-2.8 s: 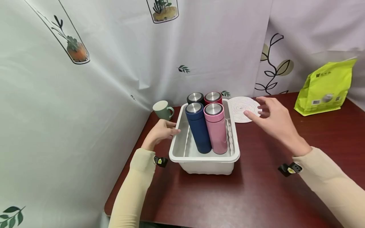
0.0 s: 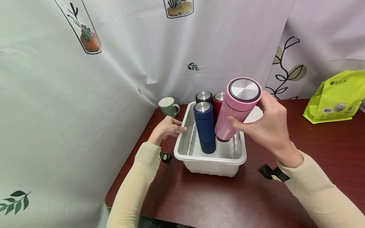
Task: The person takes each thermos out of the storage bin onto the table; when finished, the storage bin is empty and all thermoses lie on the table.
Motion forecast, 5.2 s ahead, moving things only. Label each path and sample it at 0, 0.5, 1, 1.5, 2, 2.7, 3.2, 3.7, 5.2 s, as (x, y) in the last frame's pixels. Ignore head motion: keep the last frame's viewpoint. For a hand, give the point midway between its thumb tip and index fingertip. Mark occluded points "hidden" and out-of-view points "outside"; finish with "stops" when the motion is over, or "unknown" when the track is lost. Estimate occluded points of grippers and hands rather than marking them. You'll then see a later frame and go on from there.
pink thermos: (237, 109) (256, 96) (276, 95) (268, 107) (268, 112) (271, 112) (273, 115) stops
red thermos: (218, 106) (218, 106) (218, 106) (218, 106) (218, 106) (218, 106) (218, 106) (218, 106) (226, 118)
right hand: (237, 105) (254, 93) (276, 93) (270, 103) (270, 105) (268, 103) (274, 100) (265, 102) (223, 108)

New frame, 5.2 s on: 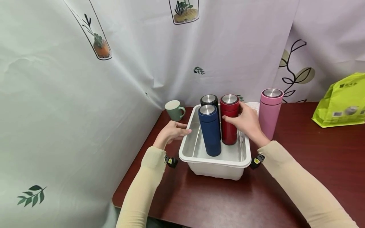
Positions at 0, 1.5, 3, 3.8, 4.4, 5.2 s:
red thermos: (230, 120) (258, 98) (288, 116) (297, 117) (301, 116) (305, 116)
right hand: (228, 110) (256, 96) (289, 112) (298, 109) (307, 108) (309, 105)

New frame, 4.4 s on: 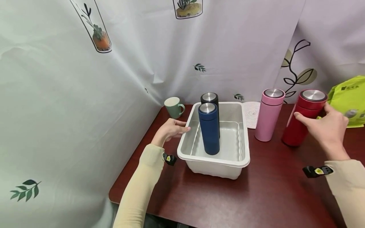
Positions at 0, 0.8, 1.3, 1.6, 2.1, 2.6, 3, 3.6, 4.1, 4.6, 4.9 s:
red thermos: (303, 118) (316, 119) stops
right hand: (308, 110) (310, 107) (326, 106) (334, 107) (302, 114) (263, 118) (244, 118) (223, 118) (212, 120) (208, 122) (208, 124)

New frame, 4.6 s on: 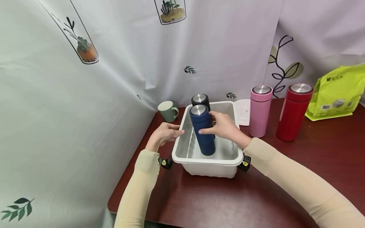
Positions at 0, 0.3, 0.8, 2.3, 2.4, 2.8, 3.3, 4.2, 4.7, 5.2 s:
blue thermos: (203, 130) (204, 131) (205, 128) (234, 103) (238, 102) (260, 98) (276, 104) (297, 117) (319, 117) (326, 114)
right hand: (200, 124) (200, 125) (202, 122) (239, 100) (244, 100) (267, 97) (289, 100) (312, 109) (331, 106) (346, 97)

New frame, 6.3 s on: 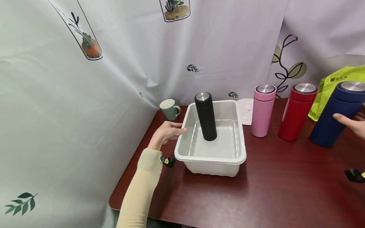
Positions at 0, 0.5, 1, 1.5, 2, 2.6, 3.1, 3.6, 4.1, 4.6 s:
blue thermos: (337, 114) (323, 114) stops

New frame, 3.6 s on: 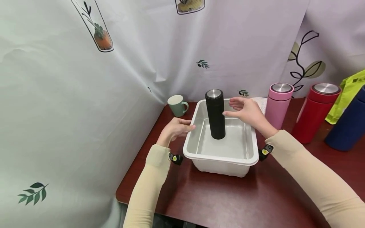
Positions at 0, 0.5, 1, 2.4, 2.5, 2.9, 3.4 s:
black thermos: (216, 114) (216, 114) (216, 114) (225, 105) (225, 105) (229, 103) (245, 95)
right hand: (225, 107) (218, 106) (215, 109) (224, 101) (224, 101) (229, 99) (247, 94)

